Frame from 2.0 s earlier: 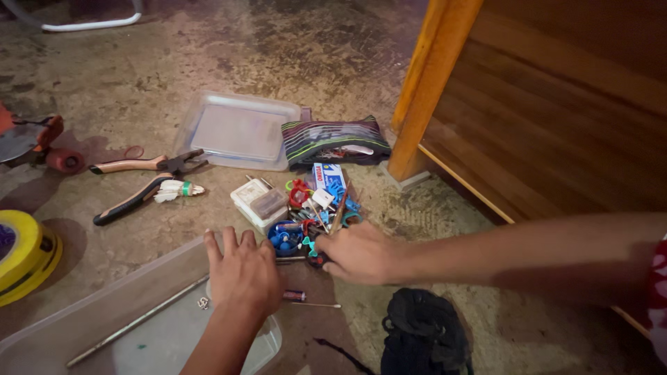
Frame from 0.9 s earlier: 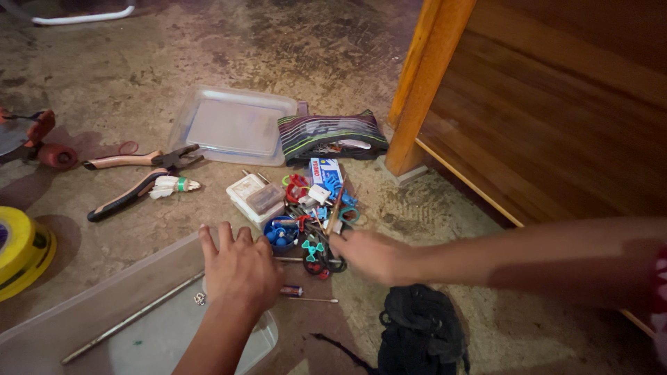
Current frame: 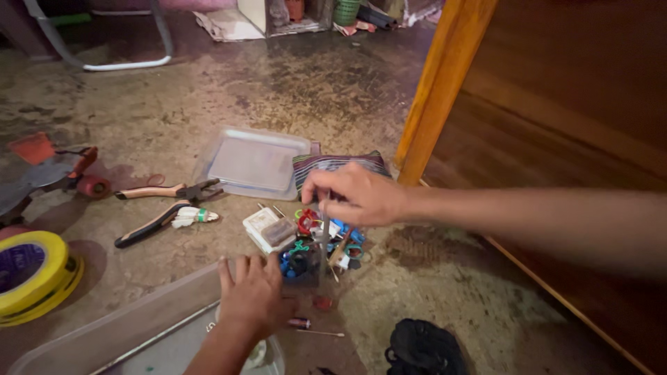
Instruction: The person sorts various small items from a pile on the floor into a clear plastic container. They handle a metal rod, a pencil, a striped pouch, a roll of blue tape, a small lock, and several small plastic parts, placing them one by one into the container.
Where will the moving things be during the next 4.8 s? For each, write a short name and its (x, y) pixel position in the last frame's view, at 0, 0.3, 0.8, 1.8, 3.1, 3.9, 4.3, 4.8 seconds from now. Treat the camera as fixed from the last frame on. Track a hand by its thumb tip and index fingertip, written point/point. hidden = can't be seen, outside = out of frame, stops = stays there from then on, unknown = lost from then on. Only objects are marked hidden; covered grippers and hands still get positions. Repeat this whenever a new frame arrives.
metal rod: (324, 240) (269, 208) (177, 223) (132, 355) (136, 363) (120, 332) stops
left hand: (297, 302)/(270, 251) (285, 239)/(288, 236) (181, 280)/(199, 322) outside outside outside (190, 329)/(191, 290) (263, 303)/(267, 280)
right hand: (327, 207)/(310, 198) (265, 169)/(243, 144) (123, 141)/(145, 186) (186, 319)/(194, 309) (199, 338)/(210, 334) outside (236, 332)/(243, 318) (331, 282)/(324, 272)

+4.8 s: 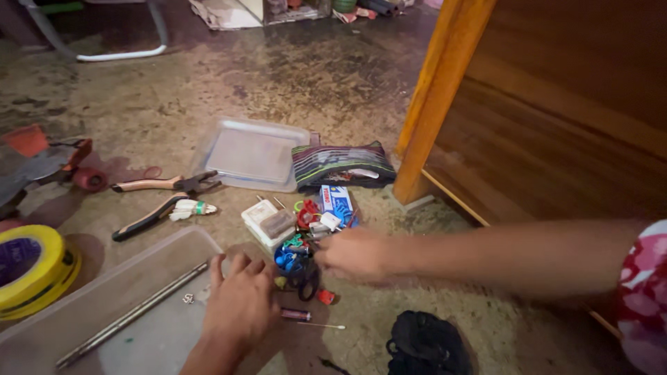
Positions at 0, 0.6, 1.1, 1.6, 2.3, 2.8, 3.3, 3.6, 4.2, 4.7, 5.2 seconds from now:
small cylindrical battery: (296, 315) (293, 305) (290, 297) (260, 274) outside outside outside stops
cotton swab: (322, 325) (322, 325) (322, 325) (322, 325) (322, 325) (322, 325) (322, 325) (322, 325) (304, 345) (297, 298) (263, 247)
left hand: (269, 295)/(272, 272) (273, 296)/(274, 283) (266, 286)/(268, 261) (190, 303)/(191, 276) outside/(14, 339) outside/(12, 344) (209, 315)/(205, 263) (273, 290)/(265, 266) (272, 301)/(267, 275) (276, 290)/(269, 266) (214, 301)/(211, 276)
right hand: (337, 274)/(330, 264) (310, 324)/(291, 307) (295, 304)/(300, 293) (228, 277)/(275, 291) outside outside (228, 322)/(226, 306) (315, 303)/(314, 299) (321, 360)/(333, 341) (305, 298)/(312, 290) (276, 252)/(262, 238)

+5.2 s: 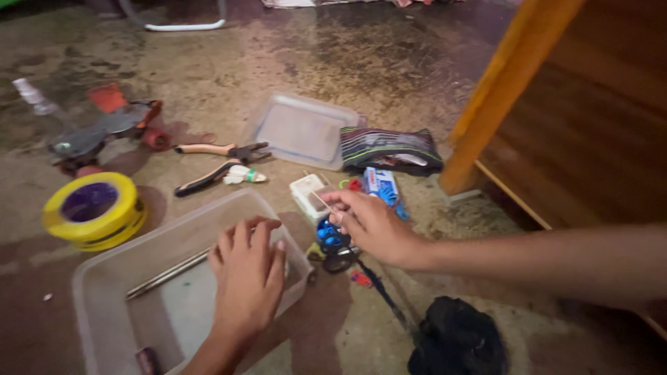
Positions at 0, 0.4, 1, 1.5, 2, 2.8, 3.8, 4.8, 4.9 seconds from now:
cotton swab: (327, 206) (301, 241) (247, 274) (213, 287) (185, 297) stops
left hand: (279, 248)/(276, 226) (266, 271)/(259, 243) (231, 264)/(234, 265) (146, 280)/(158, 270) (165, 281)/(175, 275) (329, 244)/(323, 217) (327, 246)/(325, 234) (181, 314)/(183, 293) (181, 314)/(183, 294)
right hand: (336, 215)/(323, 200) (309, 233)/(306, 235) (262, 276)/(254, 267) (251, 305)/(245, 311) (249, 310)/(244, 308) (371, 263)/(356, 242) (375, 298)/(365, 287) (254, 314)/(247, 321) (261, 311)/(250, 321)

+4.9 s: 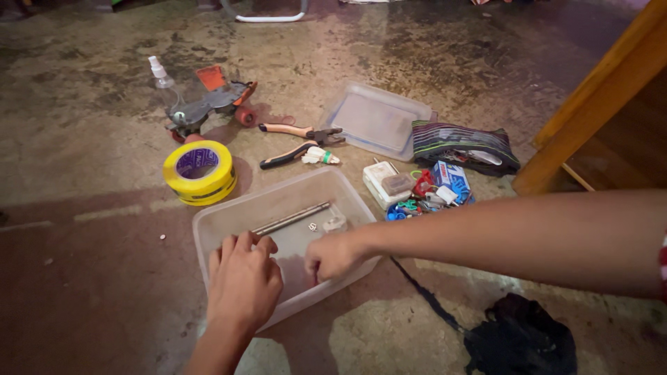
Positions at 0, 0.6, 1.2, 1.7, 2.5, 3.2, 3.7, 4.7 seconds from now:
wooden paintbrush: (463, 210) (463, 210) (463, 210) (464, 210) (467, 212) (333, 224) (319, 241) (301, 243)
left hand: (270, 266)/(271, 250) (273, 267)/(275, 253) (271, 265)/(272, 251) (336, 234)/(337, 213) (405, 236)/(402, 218) (307, 190)/(333, 195) (260, 198)/(290, 205) (263, 226)/(265, 205)
right hand: (326, 281)/(314, 288) (325, 284)/(327, 276) (317, 268)/(320, 258) (430, 190)/(422, 181) (460, 257)/(448, 246) (374, 262)/(364, 248) (332, 244)/(322, 251) (321, 236)/(315, 236)

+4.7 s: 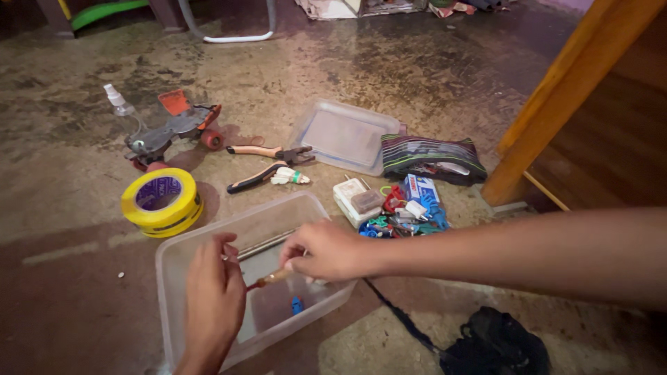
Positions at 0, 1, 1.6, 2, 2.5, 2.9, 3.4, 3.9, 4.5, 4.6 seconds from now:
wooden paintbrush: (273, 277) hidden (248, 253) stops
black-handled scissors: (387, 262) (387, 262) (387, 262) (387, 262) (377, 279) (389, 293) (394, 298) (391, 305) (381, 249) (379, 247)
left hand: (232, 262)/(233, 240) (303, 269)/(302, 244) (362, 261)/(360, 230) (359, 263)/(357, 234) (358, 262)/(357, 234) (353, 267)/(355, 239) (356, 266)/(356, 235) (356, 266)/(355, 237) (359, 257)/(365, 238) (357, 263)/(367, 240)
right hand: (294, 268)/(288, 267) (328, 298)/(316, 292) (420, 258)/(402, 233) (408, 258)/(393, 245) (403, 267)/(393, 260) (405, 276)/(396, 270) (406, 285)/(408, 276) (411, 290)/(406, 282) (407, 238)/(402, 230) (401, 236)/(395, 228)

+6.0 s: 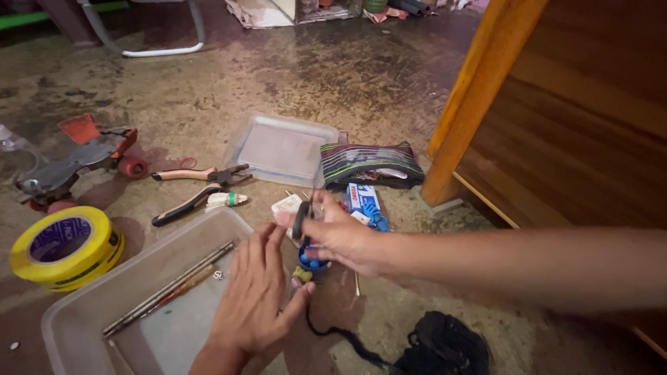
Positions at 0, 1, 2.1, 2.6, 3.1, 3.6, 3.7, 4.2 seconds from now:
black-handled scissors: (302, 221) (299, 249) (251, 232) (201, 321) (201, 317) hidden hidden hidden
left hand: (311, 285)/(280, 225) (282, 255)/(275, 241) (225, 250)/(220, 246) (124, 317)/(117, 307) (127, 311)/(125, 309) (249, 268)/(239, 234) (285, 248)/(278, 216) (311, 201)/(312, 170)
right hand: (292, 217)/(303, 204) (312, 267)/(291, 215) (265, 243)/(263, 224) (220, 313)/(202, 308) (217, 297)/(200, 298) (273, 236)/(267, 226) (291, 221)/(286, 209) (357, 206)/(345, 186)

